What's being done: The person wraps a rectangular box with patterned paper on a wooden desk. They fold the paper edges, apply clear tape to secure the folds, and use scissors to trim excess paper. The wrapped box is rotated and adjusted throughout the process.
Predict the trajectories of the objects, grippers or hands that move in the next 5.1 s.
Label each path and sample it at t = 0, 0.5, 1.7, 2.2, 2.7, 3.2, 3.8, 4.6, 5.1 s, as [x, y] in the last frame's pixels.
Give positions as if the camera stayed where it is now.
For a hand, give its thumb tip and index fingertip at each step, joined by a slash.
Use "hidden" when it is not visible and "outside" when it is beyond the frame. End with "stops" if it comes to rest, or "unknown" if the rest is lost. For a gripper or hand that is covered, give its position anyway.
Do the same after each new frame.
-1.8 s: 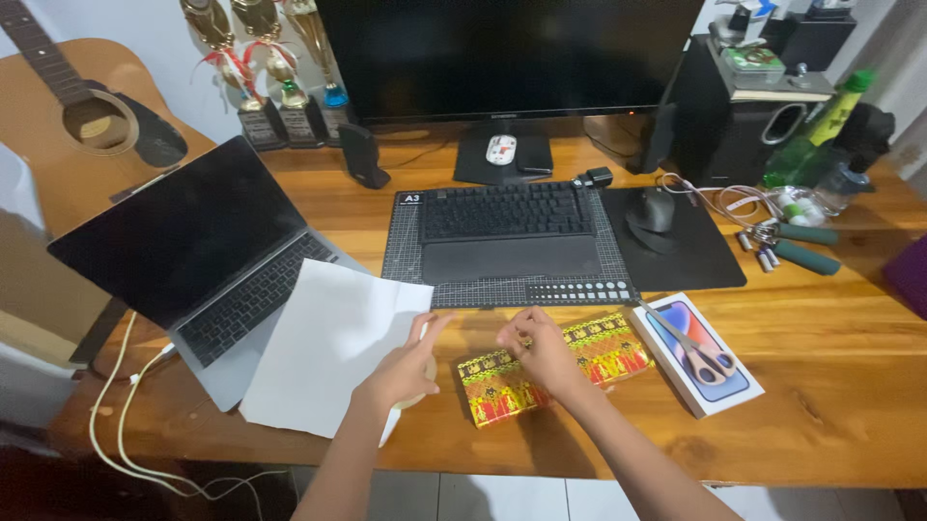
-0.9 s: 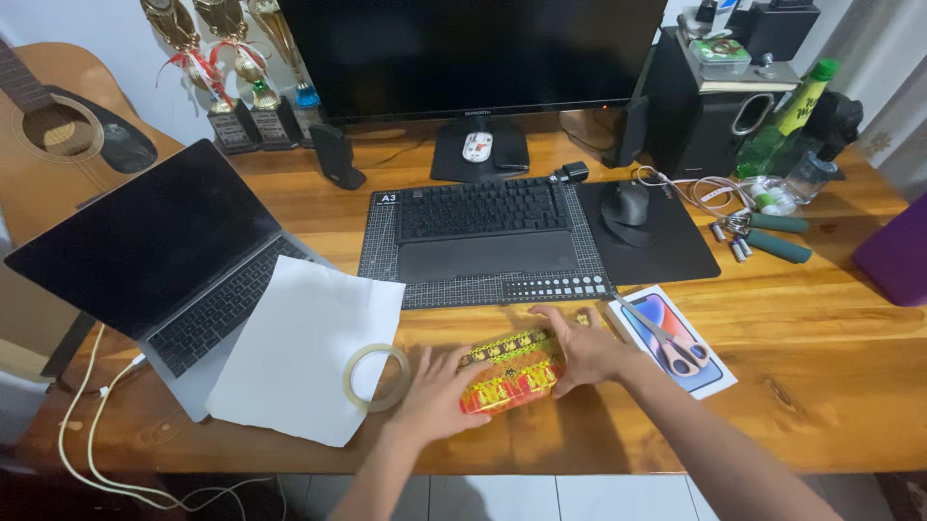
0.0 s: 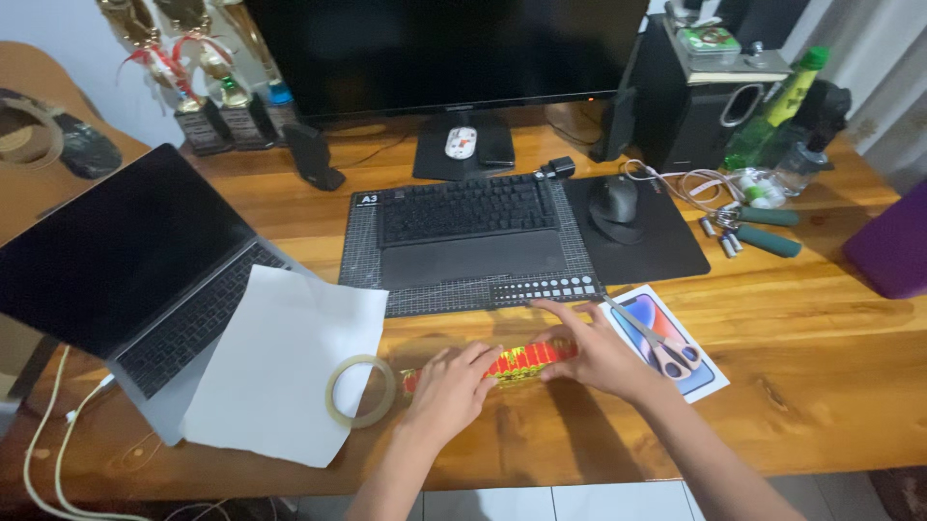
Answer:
box wrapped in red and yellow patterned paper: [507, 368] [512, 363] [532, 355] [533, 353] [526, 355] [513, 356] stops
left hand: [493, 381]/[499, 350] [493, 374]/[532, 341] [546, 356]/[541, 331] [544, 361]/[538, 337] [526, 356]/[536, 334] [523, 355]/[511, 310] [526, 359]/[514, 305] [527, 356]/[525, 332] [528, 356]/[528, 331]
right hand: [540, 380]/[530, 307] [564, 360]/[572, 297] [551, 355]/[582, 296] [553, 357]/[564, 295] [569, 322]/[569, 323] [551, 329]/[562, 334] [546, 324]/[551, 321] [542, 327]/[560, 332] [546, 328]/[564, 332]

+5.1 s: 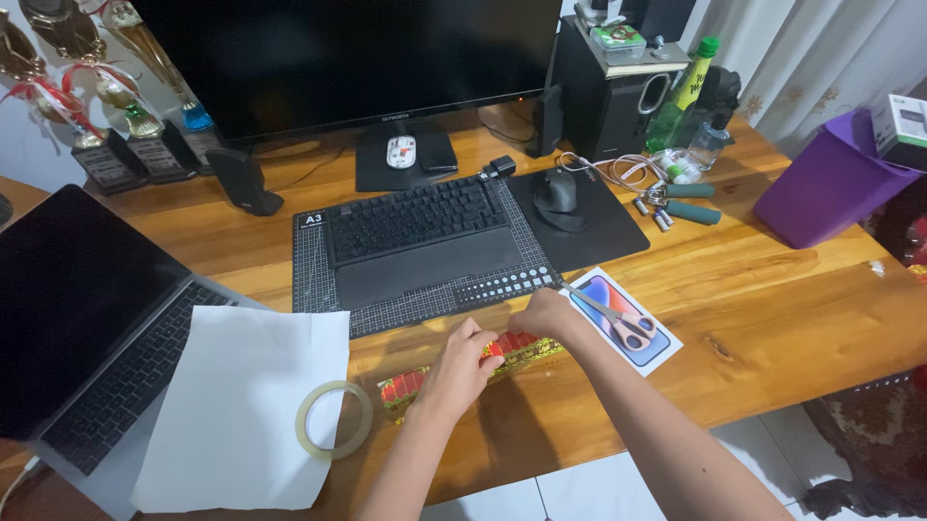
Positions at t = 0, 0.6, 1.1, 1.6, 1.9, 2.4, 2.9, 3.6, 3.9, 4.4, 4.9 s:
box wrapped in red and yellow patterned paper: [490, 363] [487, 364] [487, 365] [486, 368] [485, 369] [493, 366] [497, 367] [474, 375] [486, 373] stops
left hand: [501, 360]/[497, 336] [498, 362]/[493, 340] [501, 369]/[499, 346] [490, 372]/[501, 349] [502, 369]/[490, 350] [502, 370]/[497, 350] [501, 368]/[493, 344] [417, 410]/[402, 379] [387, 392]/[382, 384] [400, 380]/[389, 369] [400, 384]/[399, 381]
right hand: [513, 329]/[530, 330] [513, 330]/[531, 330] [517, 335]/[547, 312] [497, 374]/[502, 338] [516, 364]/[523, 336] [520, 377]/[522, 336] [524, 369]/[522, 334] [470, 395]/[457, 355] [451, 397]/[433, 371] [463, 410]/[406, 381] [463, 413]/[405, 380]

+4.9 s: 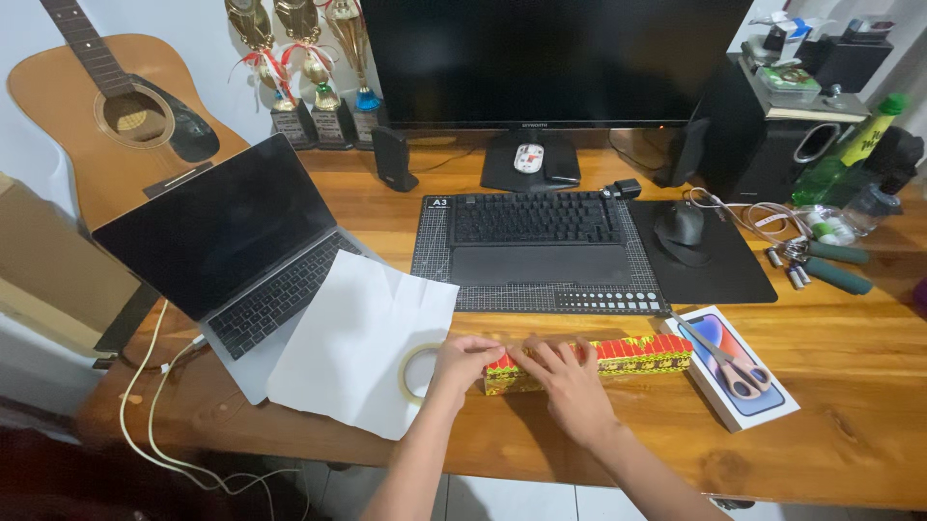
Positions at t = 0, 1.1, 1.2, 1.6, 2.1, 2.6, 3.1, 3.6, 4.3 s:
roll of clear tape: [429, 375] [438, 377] [434, 372] [433, 357] [472, 317] [524, 331] [541, 349] [565, 351] [587, 341]
left hand: [500, 351]/[498, 349] [450, 366]/[449, 350] [463, 402]/[444, 370] [442, 382]/[440, 375] [475, 351]/[471, 341] [551, 353]/[544, 286] [585, 344]/[567, 320] [619, 331]/[629, 298] [638, 325]/[650, 287]
right hand: [558, 391]/[514, 344] [558, 393]/[520, 355] [556, 392]/[520, 355] [532, 373]/[529, 343] [516, 310]/[511, 298] [556, 300]/[552, 300] [607, 287]/[608, 286] [625, 287]/[619, 284] [730, 379]/[742, 363]

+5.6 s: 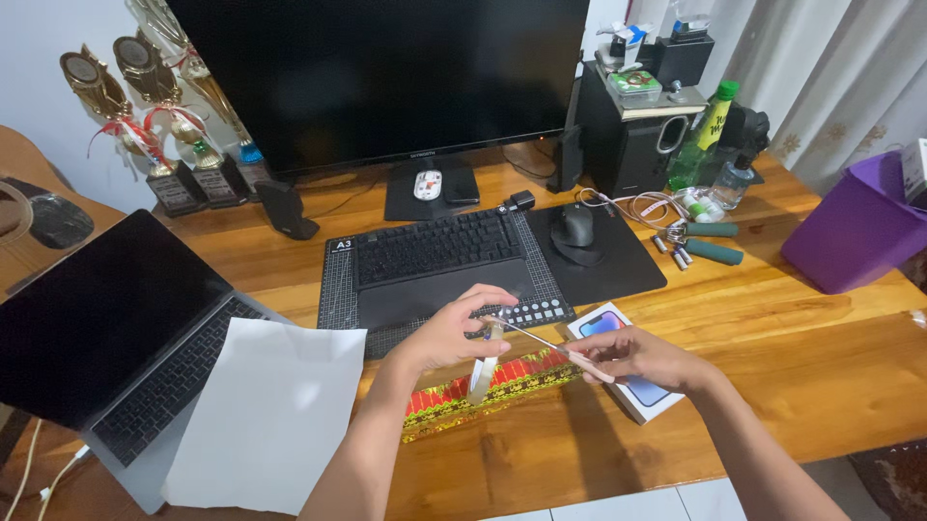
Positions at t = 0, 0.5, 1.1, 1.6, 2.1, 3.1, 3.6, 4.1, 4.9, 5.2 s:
roll of clear tape: [485, 360] [473, 364] [477, 379] [484, 382] [415, 389] [328, 441] stops
scissors with pink handles: [559, 350] [615, 354] [617, 349] [625, 352] stops
left hand: [508, 351]/[518, 307] [490, 353]/[496, 288] [500, 371]/[499, 291] [505, 376]/[501, 293] [446, 387]/[459, 310] [415, 380]/[410, 378] [383, 387]/[372, 378] [392, 393]/[391, 381] [407, 394]/[408, 393] [408, 416]/[405, 399]
right hand: [592, 375]/[566, 353] [621, 370]/[610, 347] [626, 359]/[626, 346] [513, 317]/[504, 320] [496, 337]/[494, 341] [441, 394]/[442, 389] [434, 373]/[436, 368] [417, 401]/[416, 377] [433, 407]/[438, 367] [433, 406]/[432, 370]

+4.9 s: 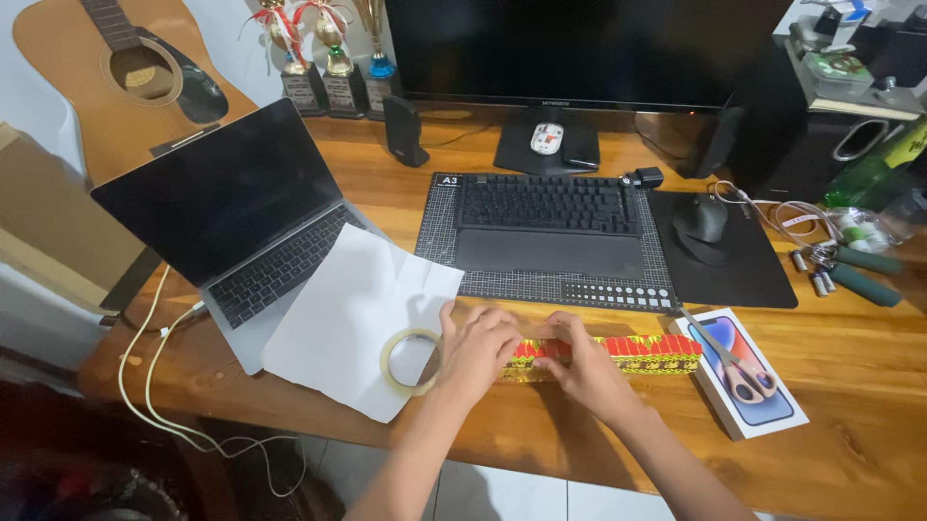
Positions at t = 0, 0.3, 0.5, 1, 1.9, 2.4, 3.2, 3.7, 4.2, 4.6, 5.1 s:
left hand: [515, 341]/[515, 340] [515, 363]/[513, 346] [515, 362]/[513, 346] [512, 361]/[511, 349] [515, 361]/[498, 321] [517, 361]/[506, 323] [521, 359]/[516, 341] [520, 361]/[512, 346] [517, 364]/[509, 348] [517, 369]/[514, 346] [517, 365]/[507, 351]
right hand: [537, 361]/[552, 323] [538, 360]/[547, 325] [538, 362]/[545, 321] [539, 362]/[544, 318] [525, 326]/[530, 325] [528, 338]/[541, 340] [527, 334]/[537, 338] [524, 338]/[534, 334] [554, 332]/[557, 321] [541, 366]/[542, 335] [539, 380]/[541, 338]

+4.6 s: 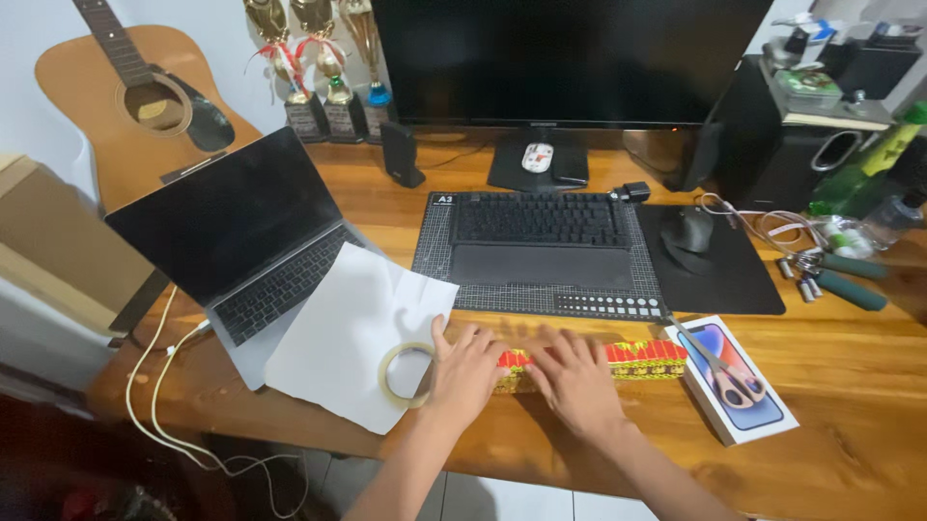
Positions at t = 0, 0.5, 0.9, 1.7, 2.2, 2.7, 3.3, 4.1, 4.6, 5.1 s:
box wrapped in red and yellow patterned paper: [585, 363] [583, 362] [582, 359] [528, 332] [588, 338] [597, 338] [594, 334] [604, 339] [605, 327] [605, 335]
left hand: [506, 372]/[503, 350] [506, 369]/[497, 356] [503, 372]/[502, 348] [511, 379]/[475, 340] [551, 352]/[533, 308] [569, 344]/[561, 289] [563, 339]/[543, 277] [569, 334]/[550, 262] [570, 330]/[546, 258] [572, 332]/[565, 267]
right hand: [528, 369]/[530, 340] [527, 383]/[527, 342] [538, 383]/[520, 340] [551, 354]/[560, 307] [598, 355]/[655, 314] [613, 354]/[643, 308] [636, 332]/[677, 279] [636, 329]/[628, 294] [639, 313]/[688, 254] [644, 311]/[648, 284]

